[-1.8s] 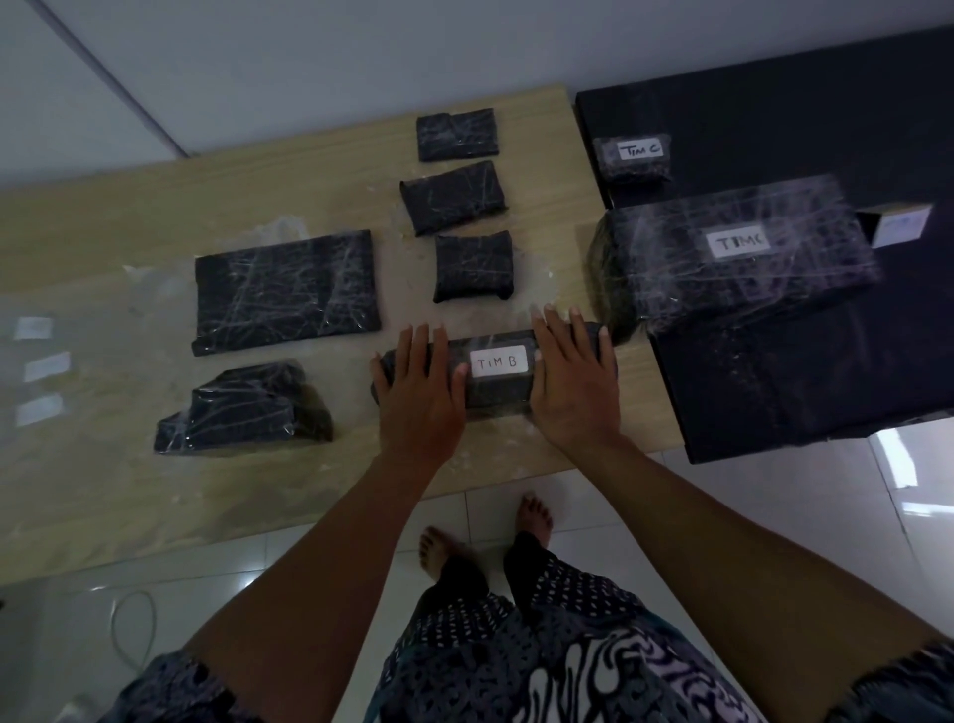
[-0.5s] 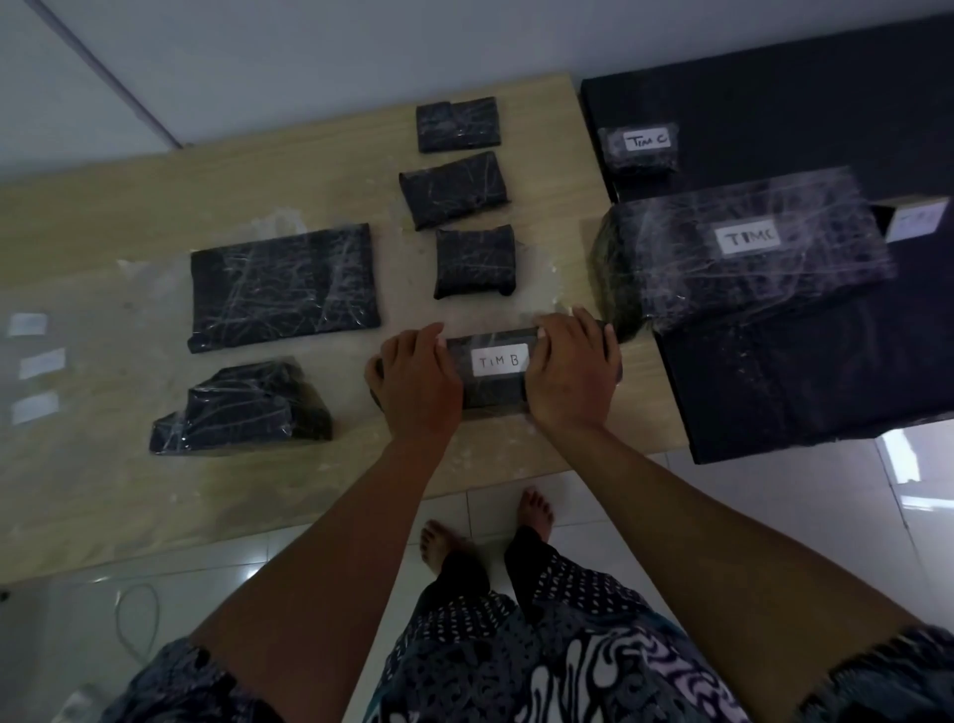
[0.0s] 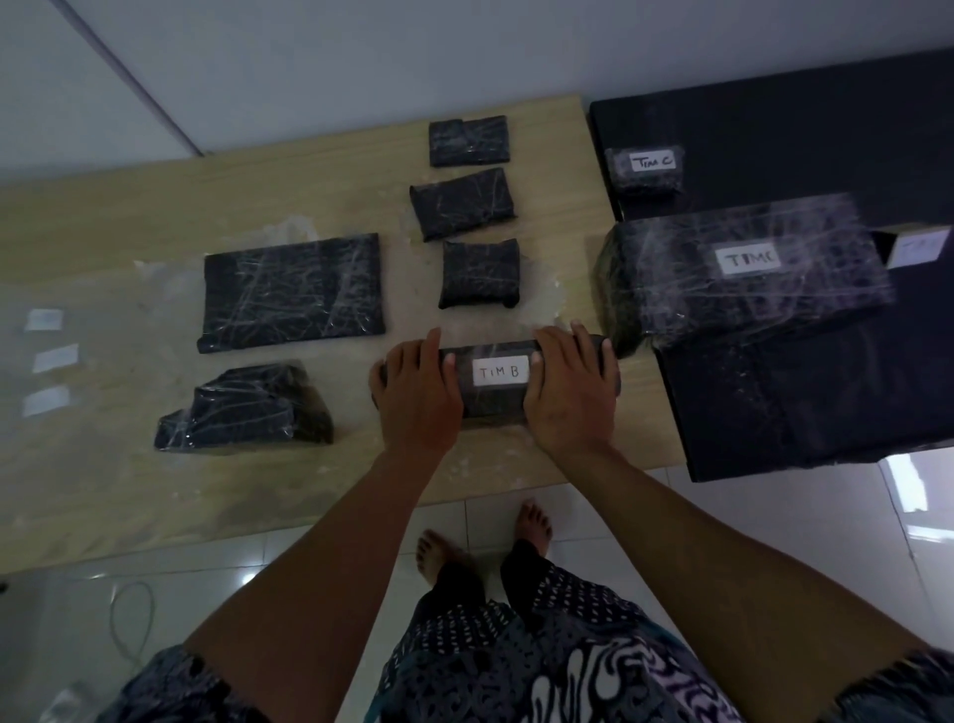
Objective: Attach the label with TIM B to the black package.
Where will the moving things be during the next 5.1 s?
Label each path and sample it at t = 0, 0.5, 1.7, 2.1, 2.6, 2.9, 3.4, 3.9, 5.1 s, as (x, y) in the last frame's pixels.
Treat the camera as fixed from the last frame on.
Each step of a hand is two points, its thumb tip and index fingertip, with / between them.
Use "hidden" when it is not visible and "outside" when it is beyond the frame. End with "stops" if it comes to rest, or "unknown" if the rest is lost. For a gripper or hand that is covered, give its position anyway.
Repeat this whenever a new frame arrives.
white TIM B label: (46, 400) (46, 400) (46, 400) (46, 400) (46, 400) (50, 409) (27, 387) outside (358, 341)
left hand: (442, 356)/(429, 334) (436, 346)/(412, 317) outside outside (23, 424)/(35, 398) (26, 424)/(39, 410) outside/(1, 383) outside (326, 328)/(327, 323)
right hand: (540, 355)/(541, 332) (490, 338)/(490, 306) outside outside (66, 425)/(92, 385) (66, 421)/(95, 385) (31, 391)/(55, 372) outside (373, 381)/(414, 322)

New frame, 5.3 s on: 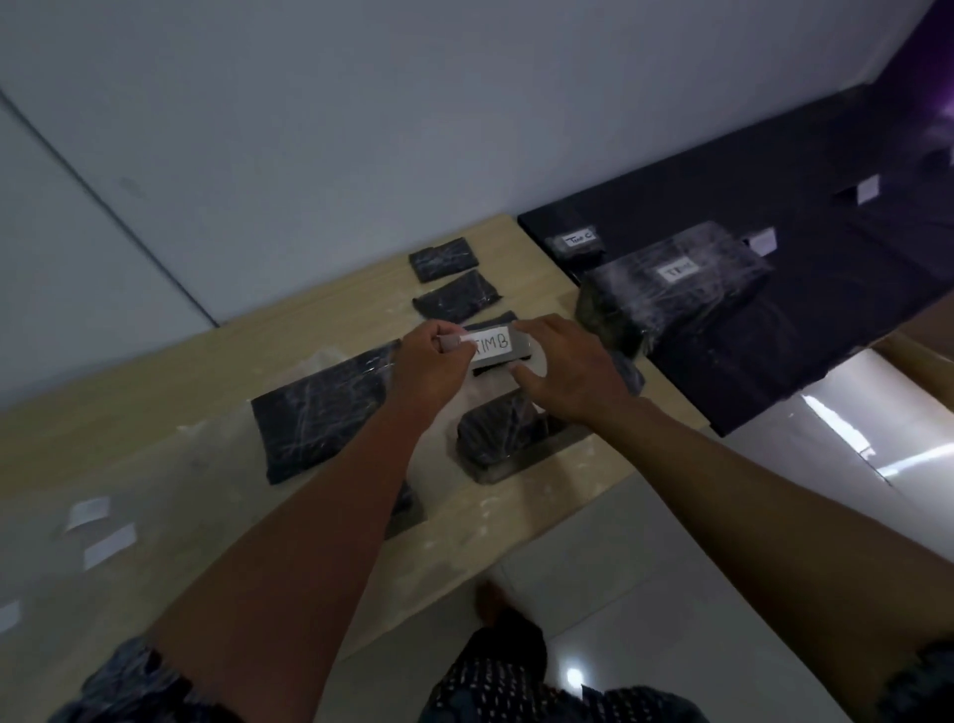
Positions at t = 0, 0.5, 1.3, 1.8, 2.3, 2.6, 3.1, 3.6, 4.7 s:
left hand: (467, 341)/(462, 336) (482, 327)/(482, 323) (483, 330)/(480, 324) (488, 328)/(482, 323) (469, 322)/(461, 329) (463, 335)/(455, 333) (477, 324)/(453, 334) (466, 319)/(457, 330) (486, 328)/(455, 338)
right hand: (515, 367)/(519, 324) (516, 329)/(516, 309) (502, 313)/(506, 308) (498, 313)/(506, 312) (506, 314)/(511, 311) (513, 315)/(509, 311) (510, 317)/(508, 314) (501, 312)/(505, 315) (497, 329)/(509, 318)

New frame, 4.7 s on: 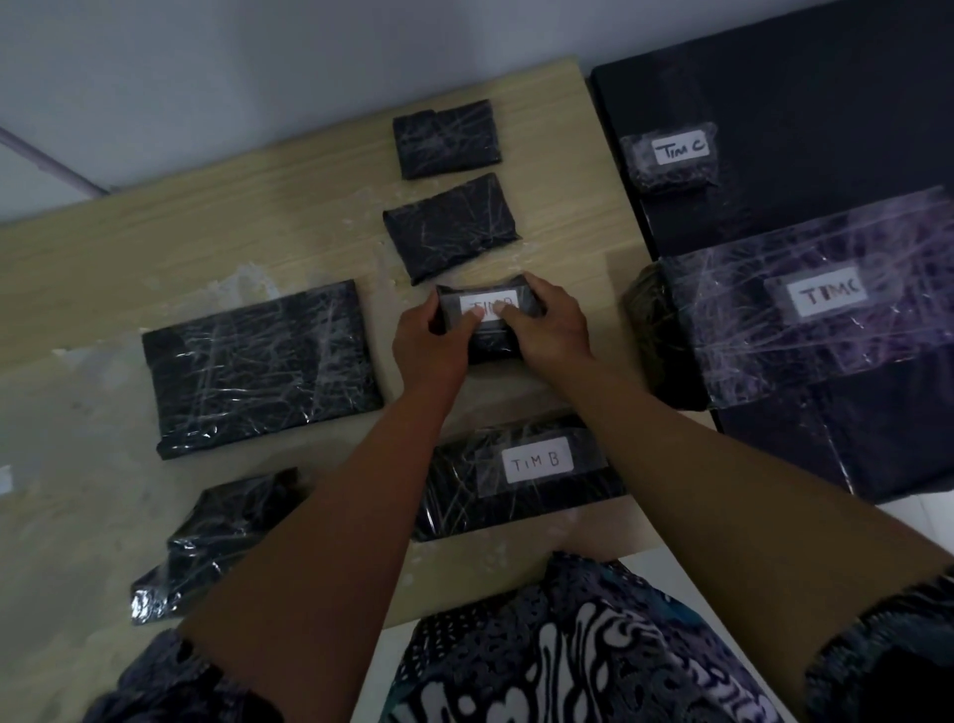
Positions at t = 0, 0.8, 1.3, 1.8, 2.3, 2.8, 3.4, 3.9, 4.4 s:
left hand: (478, 302)/(435, 294) (479, 310)/(444, 295) (447, 315)/(431, 293) (475, 324)/(431, 291) (445, 328)/(432, 296) (455, 315)/(434, 302) (474, 301)/(442, 303) (449, 314)/(444, 314) (443, 323)/(423, 317)
right hand: (496, 300)/(523, 274) (494, 310)/(526, 272) (532, 308)/(528, 281) (504, 328)/(526, 284) (540, 324)/(529, 286) (540, 293)/(527, 293) (515, 300)/(523, 293) (533, 302)/(527, 295) (549, 304)/(526, 295)

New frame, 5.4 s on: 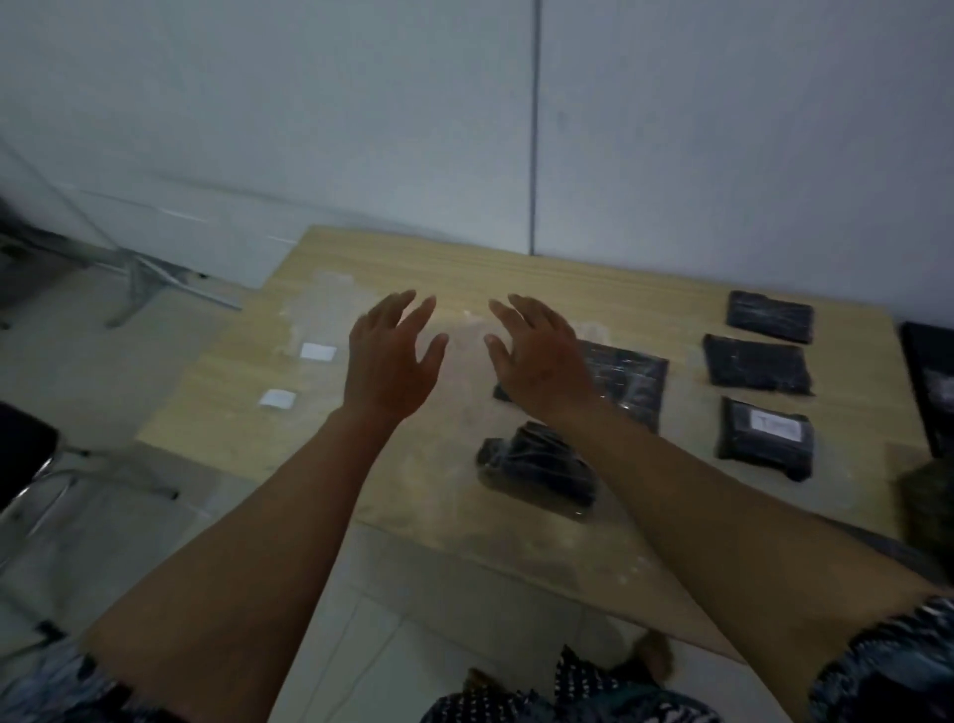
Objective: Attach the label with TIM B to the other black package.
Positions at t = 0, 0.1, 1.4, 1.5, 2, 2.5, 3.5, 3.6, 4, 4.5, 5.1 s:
white TIM B label: (388, 357) (388, 357) (388, 357) (388, 357) (389, 372) (393, 328) (528, 359) (566, 368) (707, 397) (768, 361) (772, 351)
left hand: (440, 338)/(427, 302) (386, 342)/(373, 308) (372, 377)/(381, 360) (370, 376)/(379, 361) (374, 371)/(376, 373) (372, 321)/(372, 338) (507, 353)/(499, 356) (549, 366)/(540, 364) (689, 390)/(674, 381) (756, 358)/(739, 359) (773, 346)/(753, 356)
right hand: (493, 337)/(496, 302) (442, 340)/(446, 304) (397, 374)/(413, 356) (397, 376)/(413, 357) (395, 377)/(410, 363) (386, 335)/(390, 339) (539, 379)/(566, 346) (584, 395)/(613, 362) (742, 430)/(777, 391) (813, 390)/(838, 358) (799, 359)/(809, 341)

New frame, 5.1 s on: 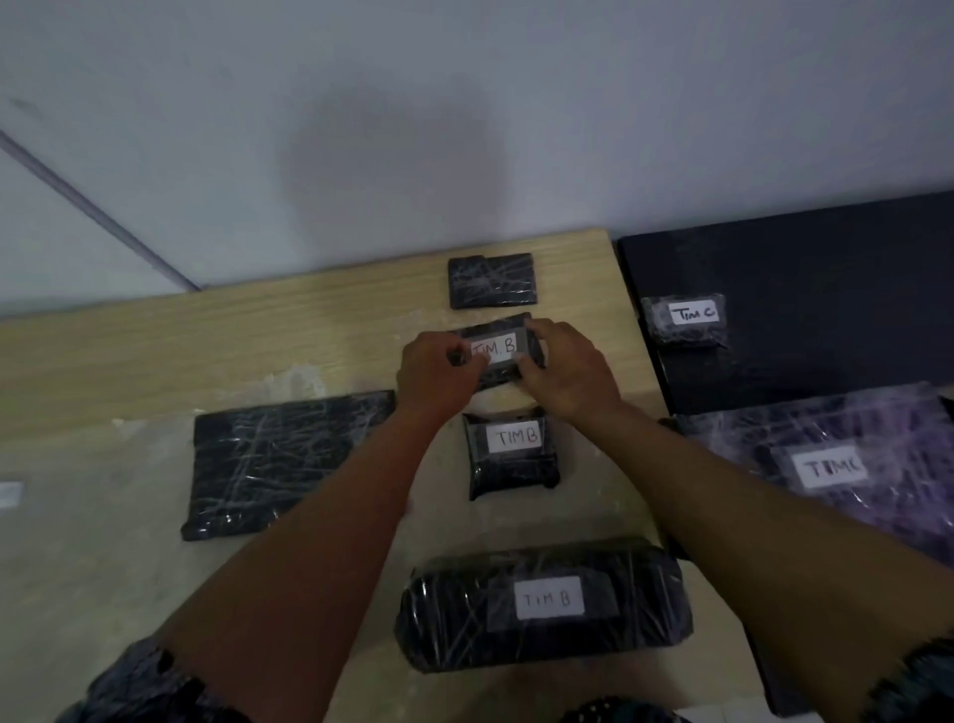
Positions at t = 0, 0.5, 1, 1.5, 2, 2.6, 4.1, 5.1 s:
left hand: (486, 351)/(469, 373) (479, 351)/(468, 358) (473, 352)/(462, 354) (479, 342)/(443, 321) (455, 344)/(447, 329) (467, 350)/(420, 332) (483, 365)/(429, 340) (465, 353)/(431, 336)
right hand: (519, 352)/(529, 320) (512, 344)/(522, 321) (510, 346)/(522, 325) (496, 329)/(524, 310) (513, 326)/(521, 313) (500, 338)/(521, 313) (505, 357)/(534, 320) (519, 336)/(534, 328)

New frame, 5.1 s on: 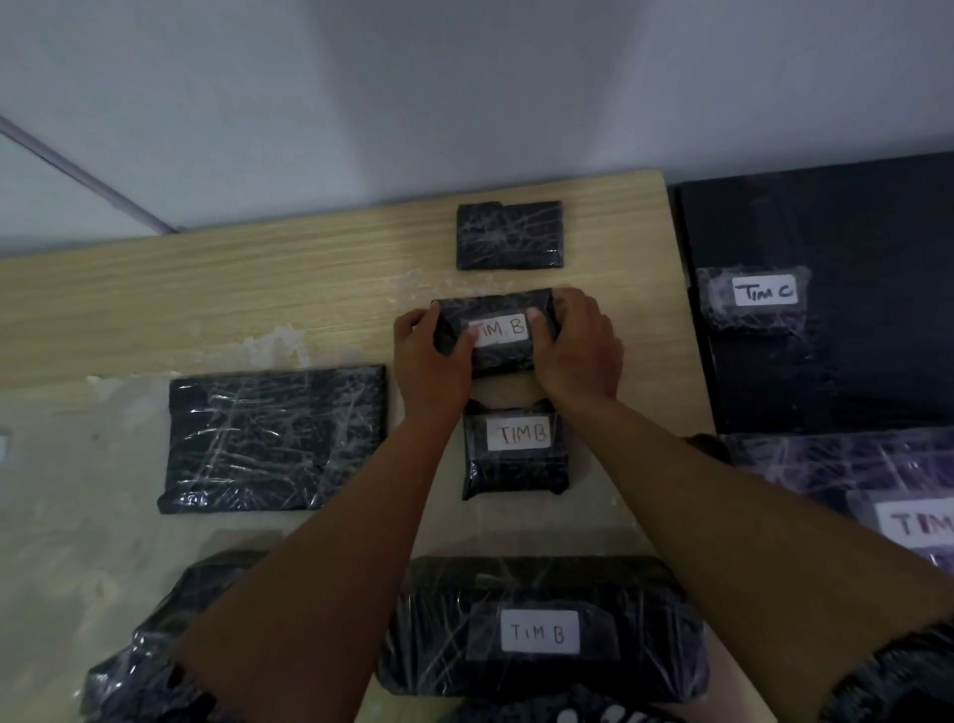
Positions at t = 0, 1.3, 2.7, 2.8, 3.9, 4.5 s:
left hand: (469, 327)/(431, 303) (464, 331)/(433, 305) outside outside outside outside
right hand: (535, 309)/(556, 298) (546, 325)/(559, 301) outside outside outside outside/(24, 424)

